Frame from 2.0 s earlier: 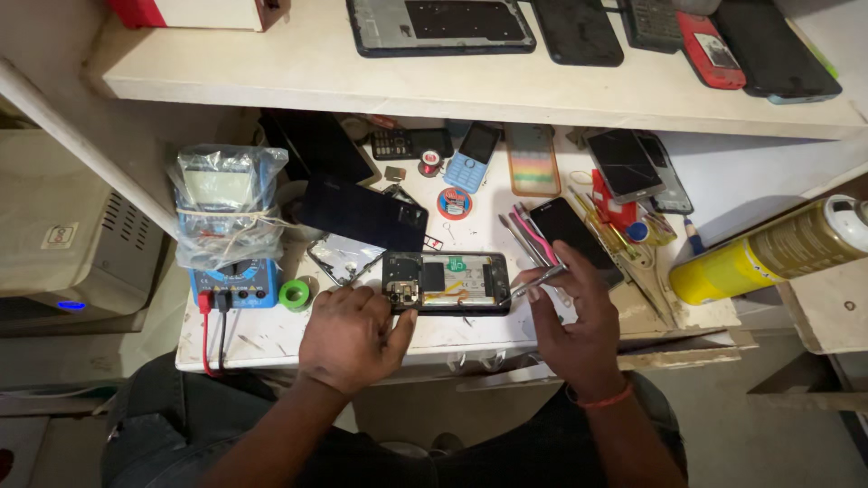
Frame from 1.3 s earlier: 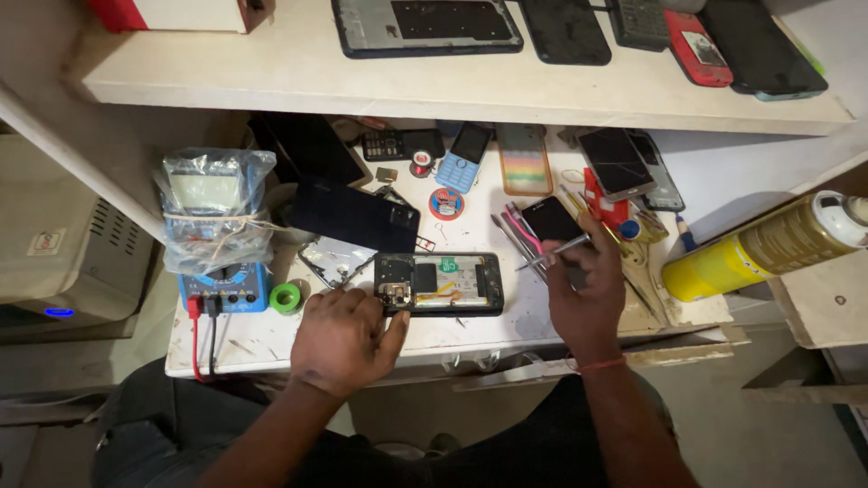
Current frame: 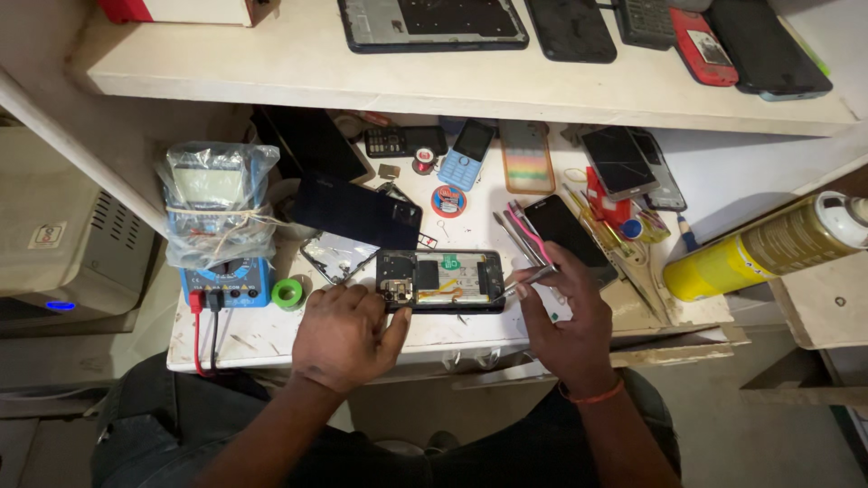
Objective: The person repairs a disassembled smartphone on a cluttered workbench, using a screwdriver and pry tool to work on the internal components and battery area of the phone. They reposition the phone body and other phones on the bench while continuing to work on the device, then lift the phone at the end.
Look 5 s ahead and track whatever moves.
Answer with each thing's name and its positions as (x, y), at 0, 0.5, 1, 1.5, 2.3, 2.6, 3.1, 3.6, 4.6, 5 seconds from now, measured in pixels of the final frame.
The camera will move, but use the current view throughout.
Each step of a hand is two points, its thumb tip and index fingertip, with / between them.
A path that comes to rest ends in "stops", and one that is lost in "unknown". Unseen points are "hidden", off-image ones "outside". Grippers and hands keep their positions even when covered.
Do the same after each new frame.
left hand: (403, 311)/(377, 322) (403, 311)/(377, 325) (403, 312)/(375, 328) (404, 311)/(379, 276) stops
right hand: (521, 290)/(551, 244) (521, 289)/(543, 245) (519, 289)/(540, 246) (496, 290)/(508, 258) (502, 285)/(514, 242) (502, 288)/(523, 238) (503, 294)/(524, 234) (502, 294)/(525, 241) (511, 282)/(530, 237) (516, 288)/(531, 232)

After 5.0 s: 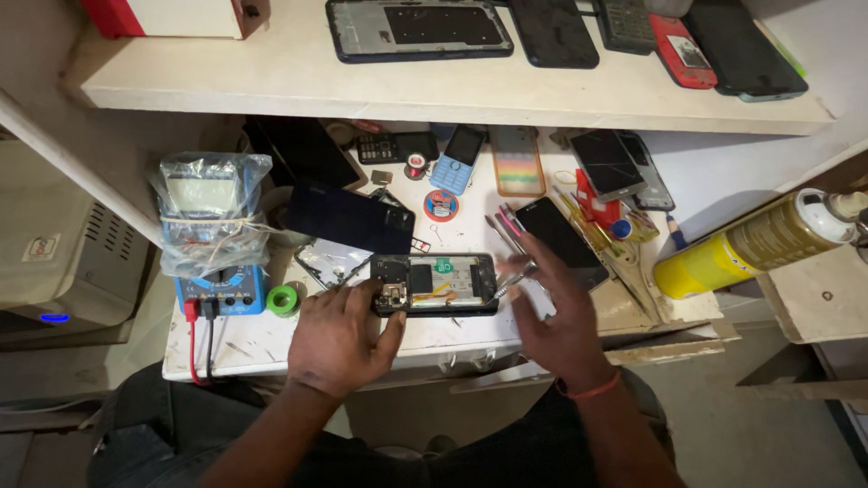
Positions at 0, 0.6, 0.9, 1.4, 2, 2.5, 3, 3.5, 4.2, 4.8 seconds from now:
small metal screwdriver: (513, 279) (515, 271) (519, 271) (539, 268) (523, 260) (522, 261) (518, 270) (517, 269) (516, 264) (500, 270)
left hand: (396, 316)/(374, 282) (396, 317)/(373, 284) (403, 320)/(373, 282) (480, 319)/(481, 302) (474, 313)/(469, 296) (475, 305)/(470, 290) (467, 249)/(450, 241) (451, 268)/(456, 242) (450, 300)/(444, 269) (448, 300)/(442, 274)
right hand: (510, 291)/(523, 235) (503, 287)/(519, 237) (505, 286)/(523, 236) (529, 278)/(565, 228) (512, 274)/(538, 225) (510, 275)/(528, 228) (512, 280)/(528, 235) (511, 280)/(527, 231) (505, 282)/(511, 223) (495, 272)/(517, 267)

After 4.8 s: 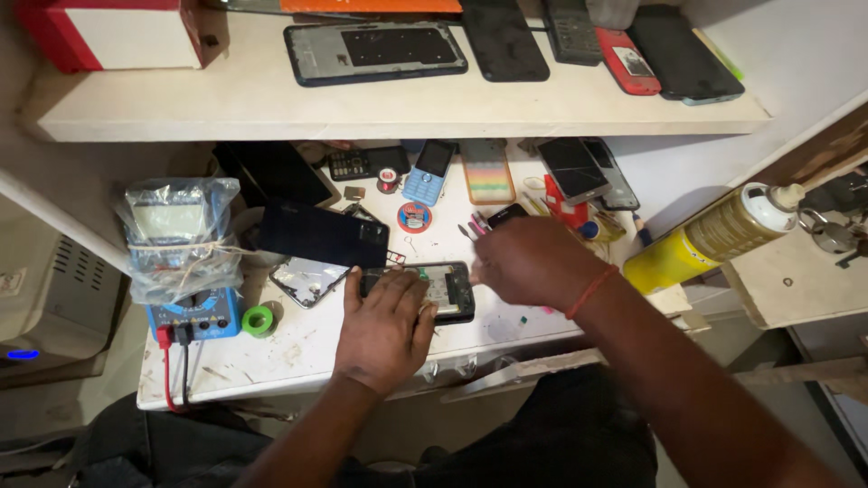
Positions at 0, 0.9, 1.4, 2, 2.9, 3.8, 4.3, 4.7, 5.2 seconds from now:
left hand: (429, 310)/(422, 285) (426, 320)/(425, 301) (422, 322)/(424, 300) (422, 320)/(423, 299) (424, 321)/(424, 297) (422, 318)/(422, 294) (424, 319)/(423, 295) (424, 319)/(425, 292) (436, 326)/(453, 288)

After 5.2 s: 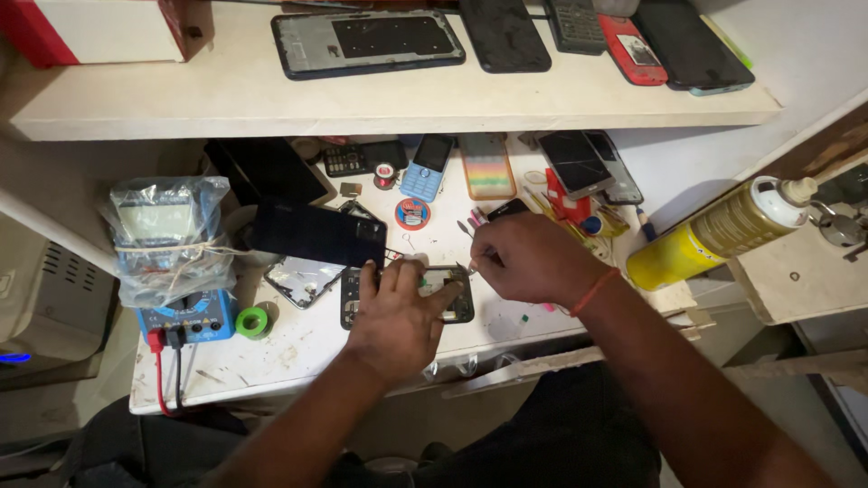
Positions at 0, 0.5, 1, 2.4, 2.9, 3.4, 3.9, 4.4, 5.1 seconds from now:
left hand: (436, 323)/(453, 284) (430, 327)/(432, 300) stops
right hand: (479, 265)/(482, 264) (480, 271)/(484, 268) (475, 272)/(479, 271) (470, 271)/(494, 269) (474, 266)/(498, 267) (465, 279)/(453, 255) (478, 272)/(458, 269) (482, 269)/(492, 265) (482, 269)/(453, 259)

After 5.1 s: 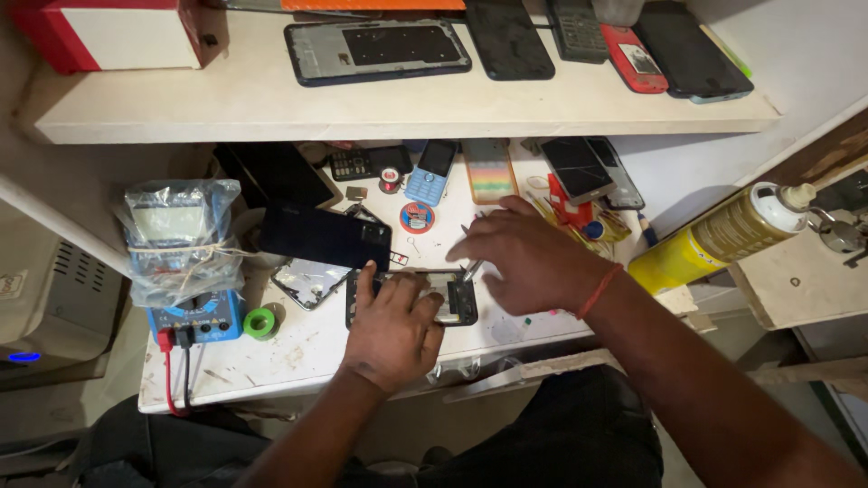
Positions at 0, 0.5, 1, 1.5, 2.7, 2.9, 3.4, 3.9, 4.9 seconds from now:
small metal screwdriver: (473, 267) (474, 268) (476, 260) (465, 248) (478, 260) (473, 261) (468, 262) (468, 261) (474, 254)
left hand: (432, 324)/(436, 299) (433, 325)/(434, 298) (433, 325)/(435, 296) (442, 265)/(440, 243) (439, 305)/(427, 269) stops
right hand: (485, 272)/(456, 263) (482, 277)/(462, 262) (485, 263)/(479, 256) (480, 250)/(475, 244) (480, 263)/(480, 259) (477, 264)/(482, 259) (469, 281)/(467, 259) (470, 259)/(485, 255) (480, 266)/(468, 247)

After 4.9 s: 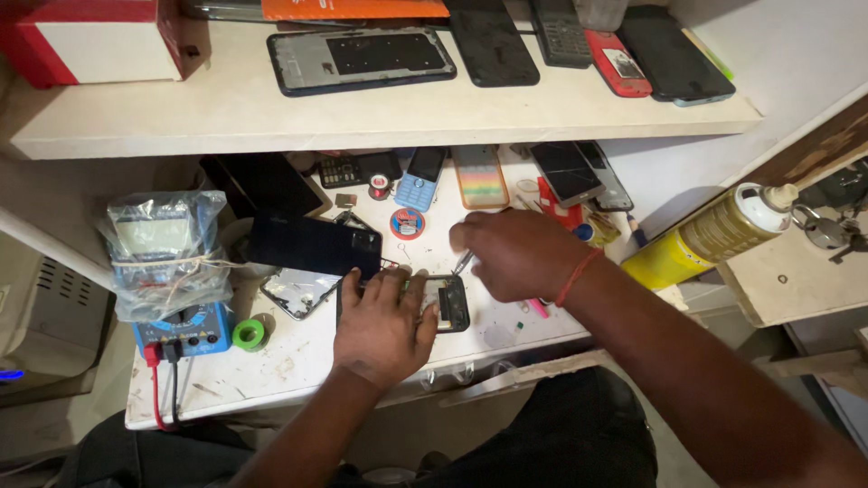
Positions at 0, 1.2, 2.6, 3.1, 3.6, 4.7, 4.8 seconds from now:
small metal screwdriver: (465, 259) (464, 260) (460, 262) (471, 258) (480, 259) (485, 272) (485, 271)
left hand: (431, 311)/(419, 275) (429, 311)/(417, 274) (429, 311)/(417, 274) (440, 287)/(441, 284) (435, 291)/(443, 285) (445, 283)/(440, 276) (447, 286)/(440, 277)
right hand: (471, 270)/(460, 251) (468, 276)/(463, 248) (461, 266)/(467, 264) (474, 260)/(478, 257) (484, 261)/(486, 256) (483, 274)/(487, 268) (484, 275)/(490, 269)

